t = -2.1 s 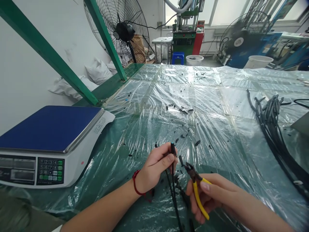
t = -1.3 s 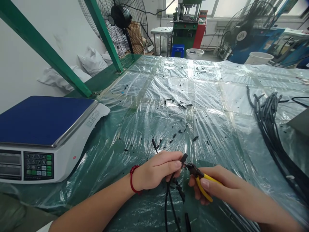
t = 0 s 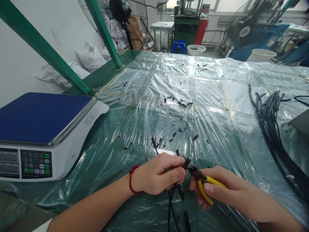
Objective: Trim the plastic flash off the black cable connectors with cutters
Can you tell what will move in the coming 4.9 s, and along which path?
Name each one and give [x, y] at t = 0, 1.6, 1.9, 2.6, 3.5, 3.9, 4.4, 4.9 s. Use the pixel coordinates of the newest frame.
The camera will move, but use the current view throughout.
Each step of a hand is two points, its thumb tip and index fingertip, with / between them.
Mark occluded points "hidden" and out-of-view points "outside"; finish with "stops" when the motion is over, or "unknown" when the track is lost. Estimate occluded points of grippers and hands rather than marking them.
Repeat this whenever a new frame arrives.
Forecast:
yellow-handled cutters: [200, 178] hidden [199, 189] [198, 186] [198, 184] [198, 183] [222, 160] [211, 167]
black cable with connector: [184, 167] [178, 159] [175, 158] [175, 157] [175, 156] [175, 156] [175, 161] [177, 165]
left hand: [188, 172]/[180, 185] [188, 174]/[180, 168] [188, 175]/[178, 166] [189, 177]/[179, 166] [188, 173]/[179, 166] [188, 174]/[179, 165] [189, 173]/[179, 169] [189, 173]/[178, 172]

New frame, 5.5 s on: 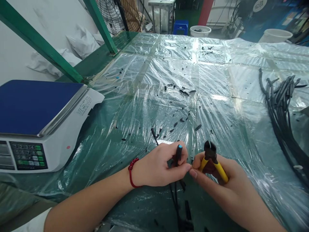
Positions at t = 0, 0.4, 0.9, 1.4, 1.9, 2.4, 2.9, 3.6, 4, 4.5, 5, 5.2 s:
yellow-handled cutters: [211, 158] [211, 159] [215, 157] [221, 147] [212, 154] [223, 136] [201, 158] [198, 160] [198, 158] [199, 158] [195, 156] [193, 159]
black cable with connector: [178, 157] [180, 158] [179, 159] [180, 162] [186, 171] [190, 150] [186, 144] [187, 145] [188, 147] [188, 147] [186, 145] [183, 144]
left hand: [189, 168]/[180, 165] [195, 178]/[182, 167] [196, 185]/[181, 170] [194, 177]/[191, 172] [193, 184]/[192, 194] [194, 158]/[193, 174] [187, 149]/[185, 170] [187, 151]/[186, 171] [191, 156]/[186, 173] [189, 158]/[179, 173] [188, 155]/[177, 167] [187, 151]/[187, 157]
right hand: [191, 170]/[197, 176] [195, 181]/[198, 183] [202, 186]/[200, 186] [204, 166]/[201, 167] [193, 171]/[190, 163] [219, 140]/[202, 135] [207, 161]/[193, 163] [204, 158]/[201, 184] [204, 157]/[199, 179] [204, 155]/[193, 171] [199, 154]/[198, 182] [197, 156]/[196, 185]

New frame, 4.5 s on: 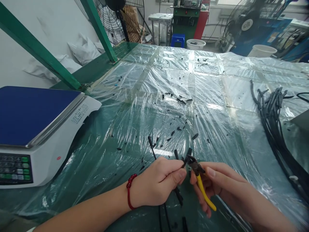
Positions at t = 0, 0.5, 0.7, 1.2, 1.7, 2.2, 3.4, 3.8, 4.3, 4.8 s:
yellow-handled cutters: [197, 171] [194, 168] [192, 171] [191, 171] [194, 172] [195, 173] [194, 171] [204, 169] [197, 186] [198, 184]
black cable with connector: [187, 159] [185, 157] [182, 155] [182, 156] [183, 159] [184, 159] [182, 160] [182, 161] [181, 173] [181, 171]
left hand: [187, 171]/[178, 187] [186, 168]/[175, 181] [185, 163]/[185, 169] [182, 160]/[178, 177] [184, 164]/[176, 178] [182, 166]/[173, 177] [180, 166]/[173, 173] [180, 165]/[168, 174] [177, 176]/[163, 176] [177, 176]/[163, 176]
right hand: [203, 167]/[192, 185] [198, 166]/[198, 197] [196, 169]/[195, 201] [196, 172]/[181, 187] [199, 170]/[192, 193] [198, 170]/[194, 191] [198, 169]/[200, 197] [209, 166]/[198, 188] [202, 183]/[193, 202] [201, 177]/[196, 196]

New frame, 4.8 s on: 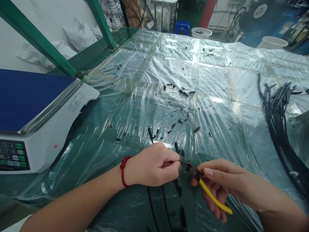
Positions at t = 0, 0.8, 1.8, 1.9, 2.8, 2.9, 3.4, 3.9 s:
yellow-handled cutters: [198, 176] [198, 177] [198, 182] [198, 182] [200, 183] [200, 183] [201, 183] [197, 188]
black cable with connector: [181, 163] [180, 162] [180, 170] [180, 169] [179, 170] [179, 171] [178, 172] [175, 178]
left hand: [176, 167]/[162, 167] [177, 165]/[161, 164] [173, 173]/[160, 166] [174, 173]/[160, 166] [172, 174]/[160, 167] [170, 174]/[160, 167] [172, 173]/[157, 167] [165, 180]/[155, 169]
right hand: [201, 170]/[195, 188] [204, 172]/[195, 189] [200, 176]/[196, 195] [200, 176]/[196, 195] [202, 176]/[197, 195] [201, 177]/[196, 197] [202, 173]/[198, 199] [197, 178]/[193, 209]

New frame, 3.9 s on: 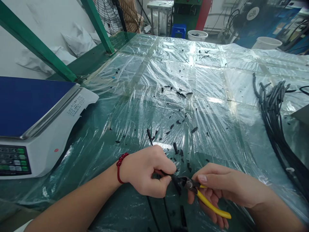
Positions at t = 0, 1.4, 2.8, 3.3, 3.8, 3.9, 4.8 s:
yellow-handled cutters: [195, 187] [178, 173] [194, 159] [196, 155] [200, 156] [198, 160] [184, 168]
black cable with connector: [173, 177] [167, 160] [178, 156] [179, 153] [177, 148] [177, 149] [182, 156]
left hand: [163, 179]/[153, 169] [167, 152]/[149, 157] [176, 161]/[169, 167] [182, 155]/[186, 152] [178, 148]/[179, 144] [179, 149]/[179, 143] [183, 154]/[180, 148]
right hand: [194, 177]/[192, 207] [172, 179]/[182, 200] [192, 154]/[197, 163] [199, 154]/[201, 160] [196, 157]/[187, 173] [198, 160]/[186, 186] [187, 168]/[177, 202]

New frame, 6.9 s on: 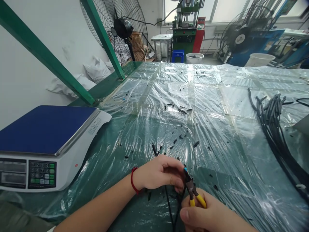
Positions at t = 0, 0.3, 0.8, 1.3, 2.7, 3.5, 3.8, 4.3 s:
yellow-handled cutters: [192, 189] [192, 187] [191, 188] [194, 188] [191, 177] [189, 178] [189, 181] [190, 186]
black cable with connector: [186, 175] [186, 173] [185, 175] [186, 177] [182, 166] [180, 167] [180, 169] [181, 176]
left hand: [188, 187]/[190, 179] [187, 184]/[190, 186] [188, 188]/[186, 187] [189, 189]/[187, 188] [185, 169]/[182, 161] [182, 169]/[180, 163] [179, 172]/[181, 170] [179, 173]/[183, 179]
right hand: [178, 212]/[187, 212] [181, 208]/[191, 214] [196, 200]/[194, 229] [188, 198]/[203, 223] [188, 184]/[184, 203] [186, 188]/[182, 205] [186, 190]/[183, 207] [188, 187]/[188, 213]

